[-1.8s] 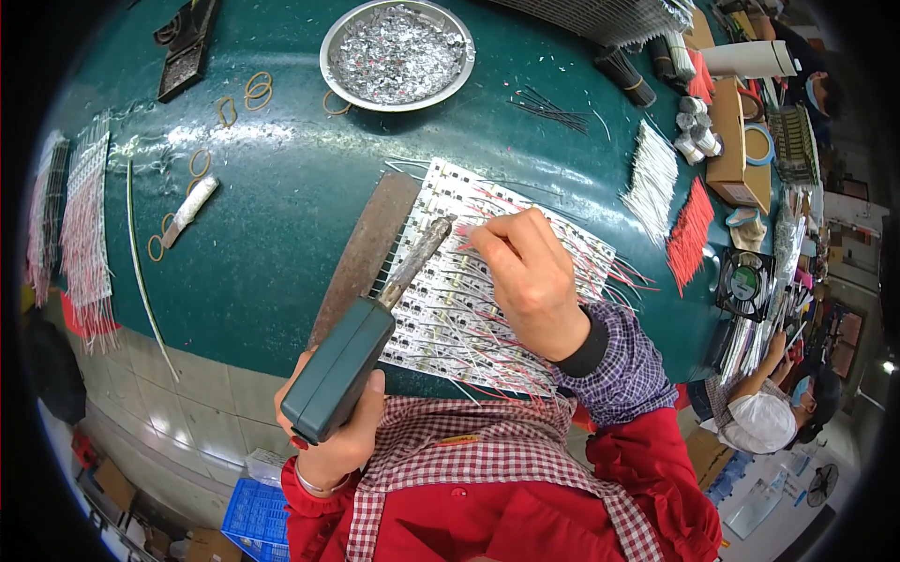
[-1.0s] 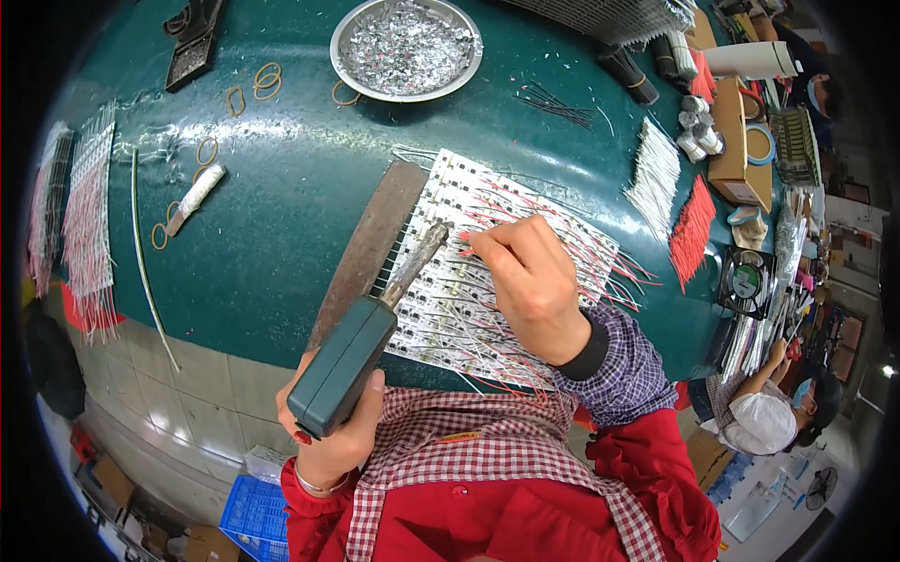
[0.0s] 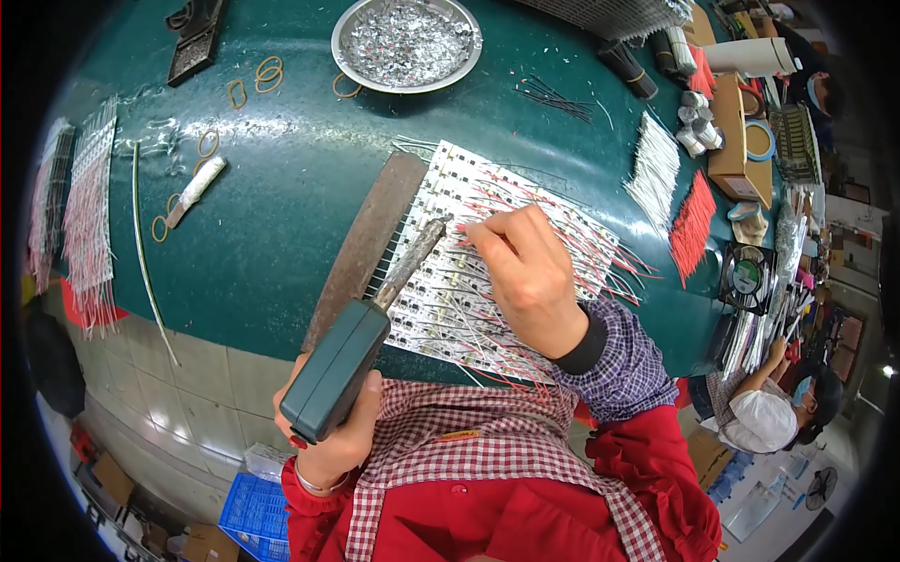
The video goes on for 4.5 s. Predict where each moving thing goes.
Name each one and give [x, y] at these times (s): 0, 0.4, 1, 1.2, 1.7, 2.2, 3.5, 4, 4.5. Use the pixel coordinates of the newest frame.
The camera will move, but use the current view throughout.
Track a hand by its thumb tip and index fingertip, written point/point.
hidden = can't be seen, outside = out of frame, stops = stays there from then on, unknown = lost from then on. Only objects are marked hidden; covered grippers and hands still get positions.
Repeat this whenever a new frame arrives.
dark green soldering gun: [349, 353] [351, 359] [359, 357] [351, 364] [343, 372] [353, 374] [348, 386] [354, 385] [342, 387]
left hand: [369, 379]/[355, 361] [370, 387]/[355, 363] [370, 387]/[363, 367] [370, 391]/[358, 371] [364, 395]/[351, 377] [368, 401]/[358, 380] [365, 411]/[352, 392] [369, 411]/[359, 393] [364, 410]/[351, 389]
right hand: [489, 254]/[477, 229] [485, 269]/[473, 247] [483, 271]/[471, 246] [483, 271]/[471, 246] [482, 287]/[467, 260] [478, 287]/[463, 263] [473, 290]/[458, 278] [473, 301]/[458, 276] [474, 290]/[460, 276]

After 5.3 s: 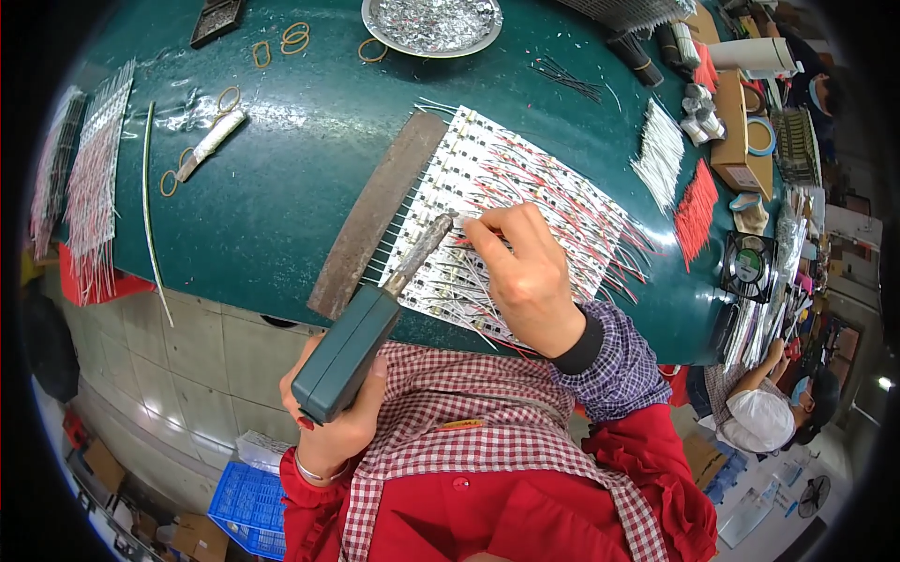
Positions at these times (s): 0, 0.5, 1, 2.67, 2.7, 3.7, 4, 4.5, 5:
dark green soldering gun: [359, 337] [340, 342] [336, 352] [340, 376] [340, 377] [341, 385] [339, 386] [347, 380] [354, 375]
left hand: [376, 365]/[368, 347] [369, 368]/[349, 343] [364, 376]/[346, 358] [360, 400]/[347, 378] [360, 401]/[347, 379] [361, 407]/[348, 388] [358, 408]/[345, 389] [364, 404]/[352, 388] [366, 399]/[358, 385]
right hand: [488, 253]/[476, 223] [494, 254]/[478, 222] [485, 272]/[462, 245] [472, 285]/[459, 271] [471, 286]/[458, 273] [469, 282]/[452, 272] [468, 282]/[456, 275] [468, 283]/[452, 273] [474, 289]/[453, 272]

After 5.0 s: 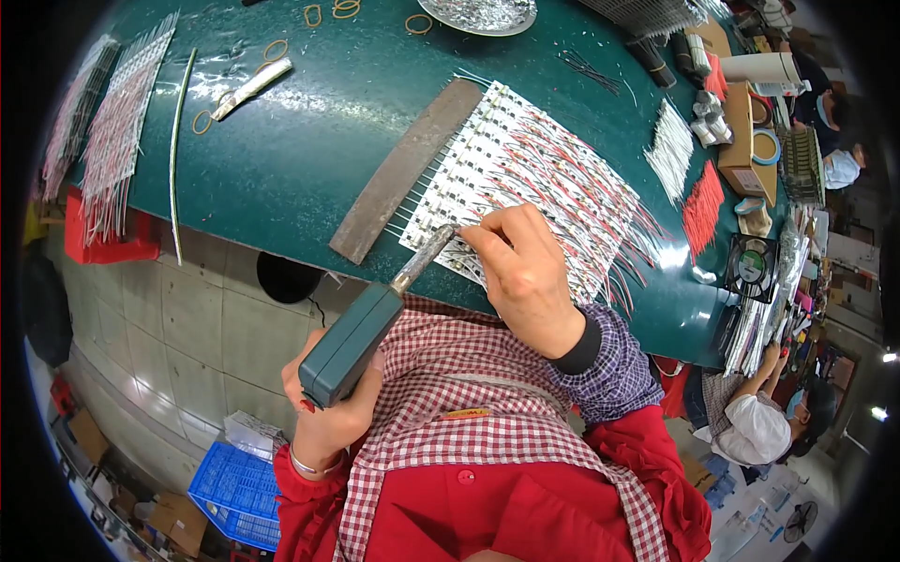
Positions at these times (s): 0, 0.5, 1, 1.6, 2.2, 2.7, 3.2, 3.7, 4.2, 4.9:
dark green soldering gun: [364, 332] [345, 345] [355, 346] [340, 352] [332, 338] [327, 341] [340, 352] [353, 356] [340, 362] [331, 346]
left hand: [374, 359]/[368, 342] [363, 371]/[352, 347] [367, 370]/[358, 352] [359, 374]/[349, 353] [357, 371]/[342, 348] [353, 370]/[334, 346] [361, 375]/[351, 365] [366, 380]/[356, 365] [364, 384]/[355, 370] [354, 375]/[338, 357]
right hand: [493, 254]/[475, 233] [491, 245]/[480, 233] [477, 256]/[471, 249] [479, 255]/[474, 248] [538, 171]/[538, 165] [523, 140]/[526, 135] [462, 262]/[469, 258] [461, 262]/[463, 260] [462, 262]/[464, 263] [456, 268]/[459, 263]

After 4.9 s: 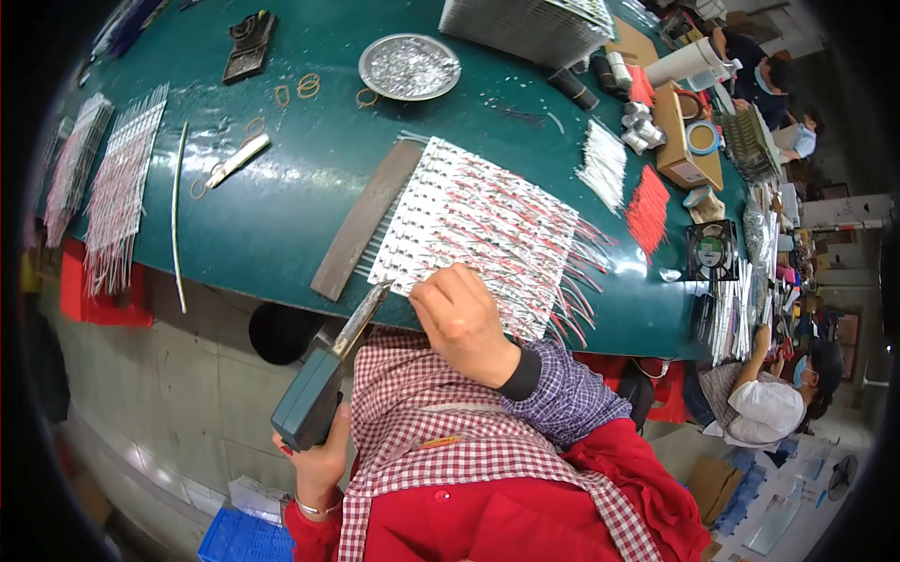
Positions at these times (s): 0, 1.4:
dark green soldering gun: [318, 382] [279, 338]
left hand: [341, 407]/[325, 392] [317, 372]/[310, 339]

